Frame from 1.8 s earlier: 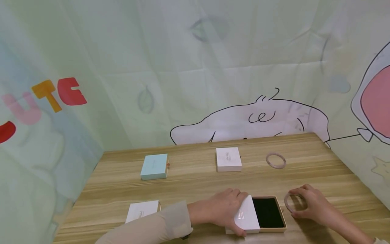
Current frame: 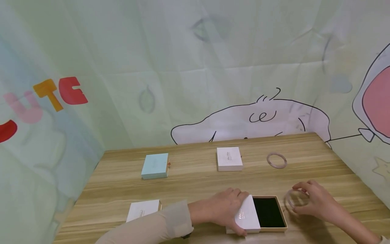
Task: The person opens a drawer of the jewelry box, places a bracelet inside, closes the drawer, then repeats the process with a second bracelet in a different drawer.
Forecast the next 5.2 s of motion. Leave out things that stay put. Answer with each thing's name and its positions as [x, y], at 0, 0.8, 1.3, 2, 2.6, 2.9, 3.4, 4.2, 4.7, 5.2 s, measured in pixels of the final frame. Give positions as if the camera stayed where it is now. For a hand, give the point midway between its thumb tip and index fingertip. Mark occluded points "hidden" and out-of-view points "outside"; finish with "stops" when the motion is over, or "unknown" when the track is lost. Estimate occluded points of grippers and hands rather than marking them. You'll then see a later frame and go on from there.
pale purple bangle bracelet: [296, 201] [293, 198] [290, 198] [285, 200] [279, 201] [278, 203] [274, 205] [271, 208] [269, 210] [268, 211]
right hand: [284, 198] [279, 199] [276, 198] [270, 199] [264, 202] [262, 203] [259, 206] [256, 209] [253, 210] [253, 211]

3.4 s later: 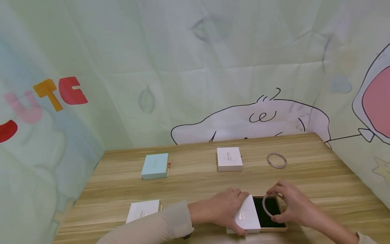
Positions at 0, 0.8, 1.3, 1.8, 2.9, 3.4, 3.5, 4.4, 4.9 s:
pale purple bangle bracelet: [274, 205] [272, 208] [269, 210] [268, 211] stops
right hand: [259, 206] [256, 209] [253, 211] [253, 211] [250, 212] [249, 211] [249, 211] [250, 211] [251, 207]

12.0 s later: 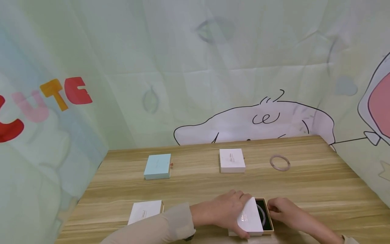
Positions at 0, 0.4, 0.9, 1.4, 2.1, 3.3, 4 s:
left hand: [242, 214] [242, 214] [242, 214] [242, 214] [242, 214] [242, 214] [241, 202]
right hand: [261, 213] [259, 213] [256, 213] [253, 213] [249, 213] [250, 213] [250, 205]

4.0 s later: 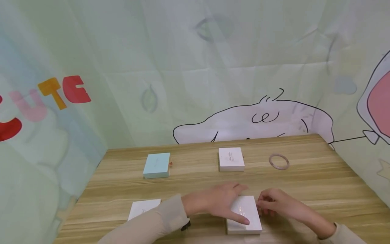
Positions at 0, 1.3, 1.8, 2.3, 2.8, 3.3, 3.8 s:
left hand: [240, 201] [227, 164] [224, 158] [224, 157] [226, 157] stops
right hand: [249, 204] [241, 165] [239, 157] [237, 155] [234, 158] stops

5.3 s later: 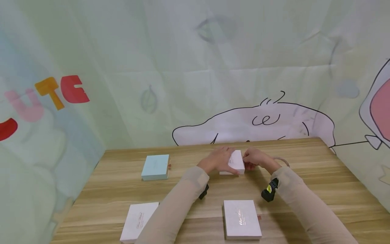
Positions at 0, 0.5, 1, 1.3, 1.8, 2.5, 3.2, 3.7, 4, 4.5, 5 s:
right hand: [236, 162] [236, 162] [238, 162] [239, 162] [240, 162] [244, 162] [245, 162] [247, 162] [248, 162] [250, 162] [251, 161]

